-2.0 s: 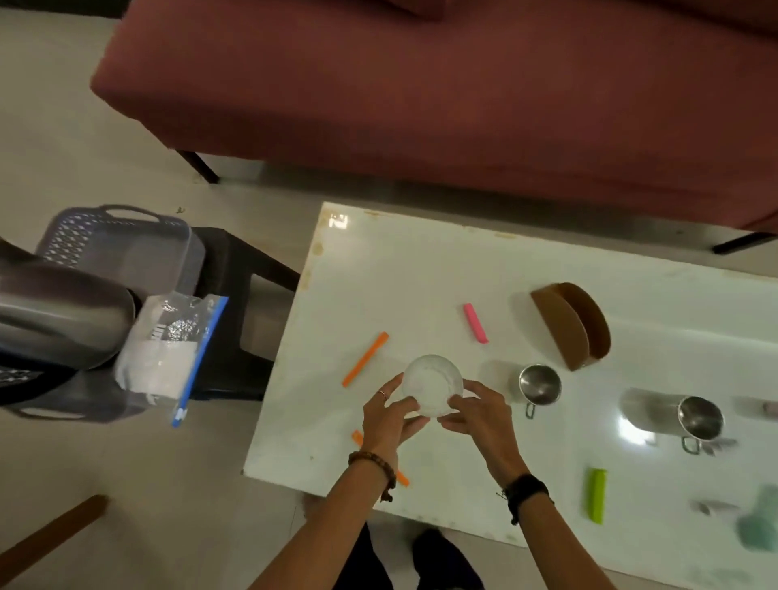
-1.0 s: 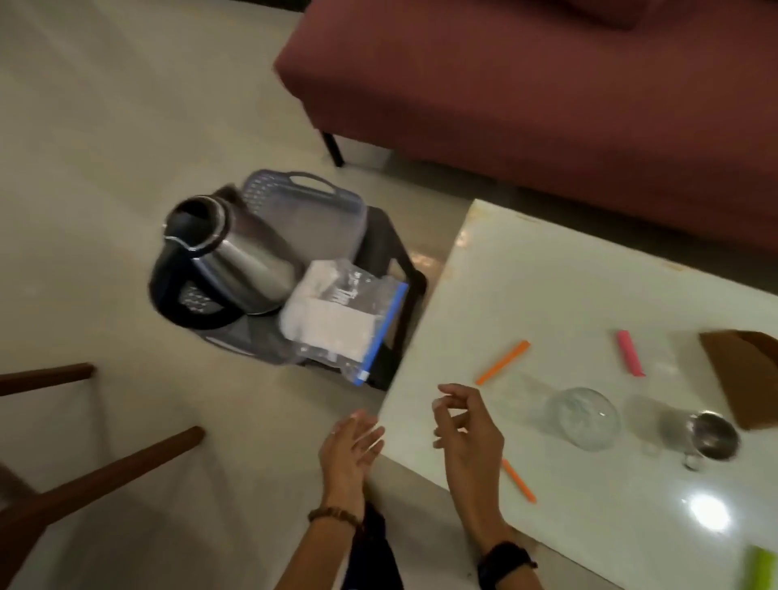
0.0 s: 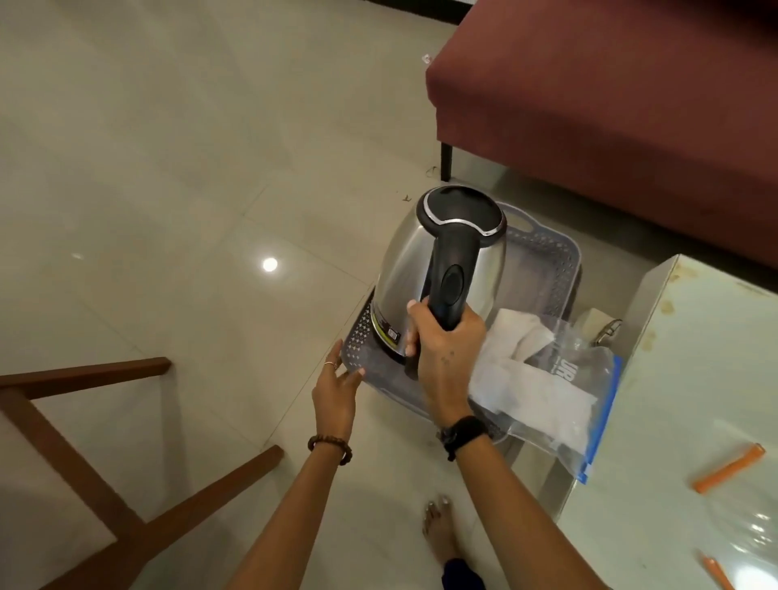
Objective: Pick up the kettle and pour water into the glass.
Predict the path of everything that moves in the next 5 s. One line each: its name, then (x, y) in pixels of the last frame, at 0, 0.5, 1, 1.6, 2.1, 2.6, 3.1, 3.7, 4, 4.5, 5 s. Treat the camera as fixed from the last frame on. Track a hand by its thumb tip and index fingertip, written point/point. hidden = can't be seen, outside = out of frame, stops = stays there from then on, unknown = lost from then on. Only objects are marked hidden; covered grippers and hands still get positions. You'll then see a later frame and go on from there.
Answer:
steel electric kettle with black handle: (438, 270) (745, 415) outside outside outside outside outside outside outside outside outside
left hand: (362, 370)/(339, 340) (588, 477)/(560, 411) outside outside outside outside outside outside outside outside outside
right hand: (408, 300)/(410, 308) outside unknown

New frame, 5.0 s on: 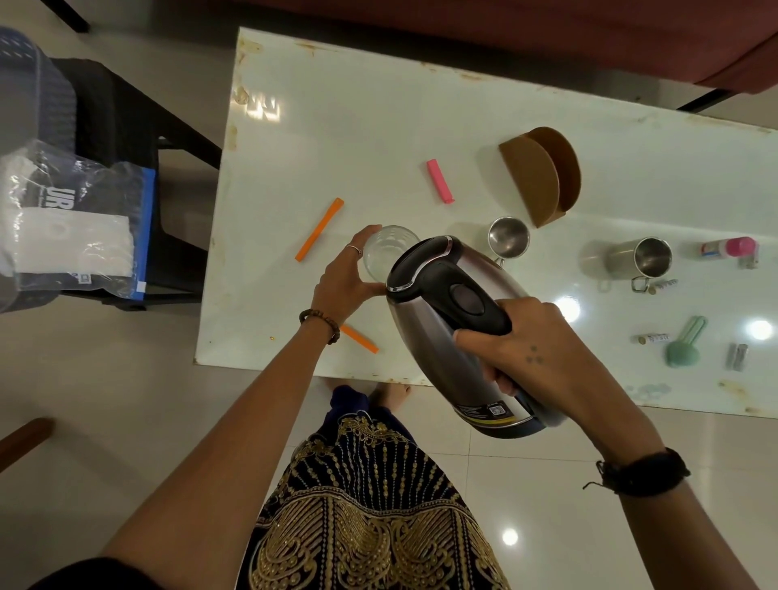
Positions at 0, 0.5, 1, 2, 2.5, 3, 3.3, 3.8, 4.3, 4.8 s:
right hand: (457, 330)/(476, 348) (458, 335)/(473, 354) (450, 335)/(469, 352) (455, 336)/(476, 356) (454, 333)/(477, 356) (447, 319)/(474, 345) (445, 314)/(473, 343) (443, 314)/(471, 343) stops

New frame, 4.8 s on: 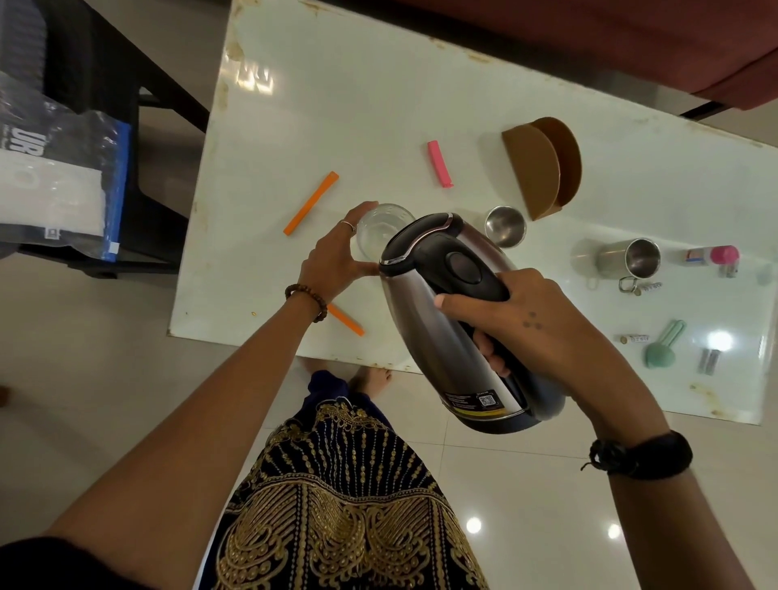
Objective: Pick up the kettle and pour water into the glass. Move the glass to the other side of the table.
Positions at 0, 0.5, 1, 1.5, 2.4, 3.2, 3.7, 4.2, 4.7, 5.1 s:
steel electric kettle with black handle: (468, 320) (470, 321) (470, 321) (467, 319) (394, 259) outside outside outside outside outside
left hand: (391, 265)/(372, 204) (390, 265)/(371, 205) (391, 266)/(371, 204) (392, 265)/(373, 204) (286, 235)/(298, 218) outside outside outside outside (306, 250)/(308, 242)
right hand: (435, 294)/(465, 327) (436, 292)/(466, 327) (437, 292)/(467, 325) (436, 290)/(464, 327) (342, 287)/(368, 350) outside outside outside outside (360, 272)/(352, 262)

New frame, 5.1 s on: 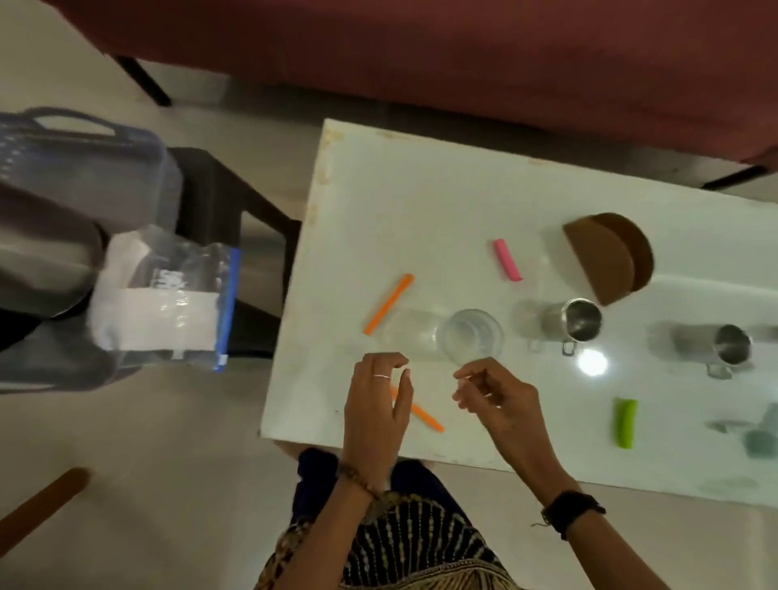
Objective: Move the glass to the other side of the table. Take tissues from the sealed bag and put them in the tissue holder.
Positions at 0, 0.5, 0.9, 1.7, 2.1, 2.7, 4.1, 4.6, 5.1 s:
clear drinking glass: (468, 337) (468, 337) (464, 341) (710, 253) (723, 226) (671, 237) (696, 239) stops
clear zip bag with blue seal: (163, 299) (163, 299) (163, 299) (163, 299) (163, 299) (163, 299) (163, 299) (176, 298) (202, 271)
left hand: (409, 368)/(407, 358) (488, 380)/(465, 309) (478, 379)/(472, 309) (746, 296)/(735, 213) (765, 256)/(729, 193) (694, 257)/(677, 203) (432, 324)/(428, 315) (162, 368)/(162, 298) (108, 284)/(104, 227)
right hand: (458, 386)/(455, 381) (484, 376)/(507, 334) (458, 368)/(481, 311) (721, 293)/(739, 219) (727, 257)/(756, 200) (673, 264)/(699, 216) (429, 332)/(431, 306) (195, 345)/(154, 274) (240, 299)/(171, 244)

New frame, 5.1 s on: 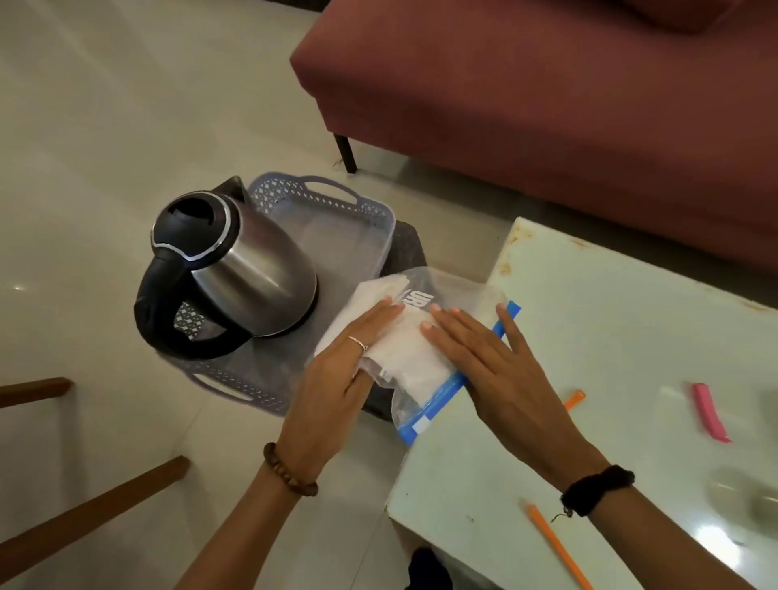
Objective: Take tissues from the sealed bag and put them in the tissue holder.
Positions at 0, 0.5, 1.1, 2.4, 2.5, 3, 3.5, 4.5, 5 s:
clear zip bag with blue seal: (419, 343) outside outside outside outside outside outside (583, 453) (583, 453)
white paper tissue: hidden hidden hidden hidden hidden hidden outside outside (736, 520)
left hand: (380, 347)/(400, 300) (704, 418)/(707, 381) (755, 409)/outside (761, 492)/(758, 493) (743, 490)/(759, 499) outside (622, 437)/(639, 450) (681, 457)/(758, 475) (688, 442)/(751, 433)
right hand: (453, 382)/(429, 321) outside/(754, 448) outside (777, 517)/outside (777, 521)/outside (766, 497)/(762, 476) outside outside outside

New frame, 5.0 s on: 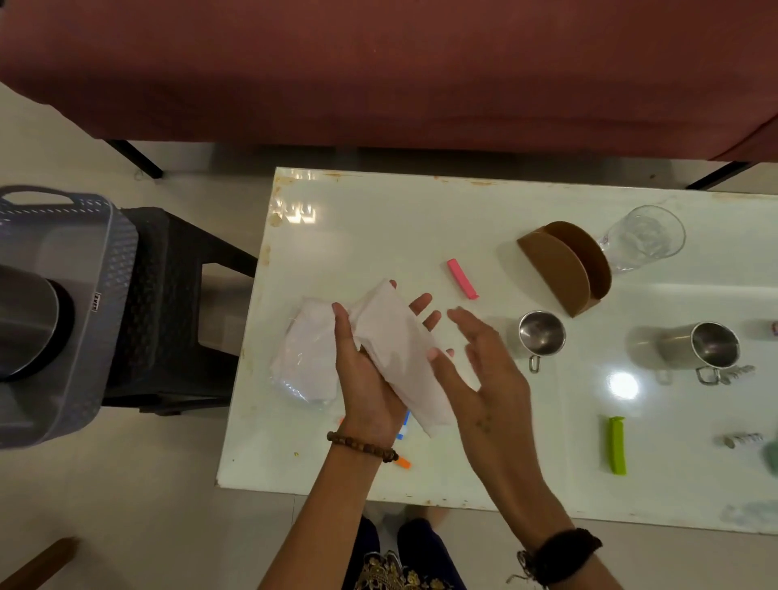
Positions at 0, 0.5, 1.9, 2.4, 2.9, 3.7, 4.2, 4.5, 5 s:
white paper tissue: (399, 353) (411, 329) (424, 354) (413, 336) (440, 343) (476, 339) (581, 340) (620, 271) (584, 249)
left hand: (343, 307)/(401, 281) (391, 314)/(413, 279) (377, 302)/(404, 301) unknown
right hand: (433, 347)/(450, 306) (404, 326)/(392, 299) (447, 315)/(450, 307) (448, 308)/(430, 288) (484, 324)/(474, 299) (483, 355)/(458, 350) (578, 359)/(586, 326) (649, 298)/(640, 292) (612, 283)/(615, 275)

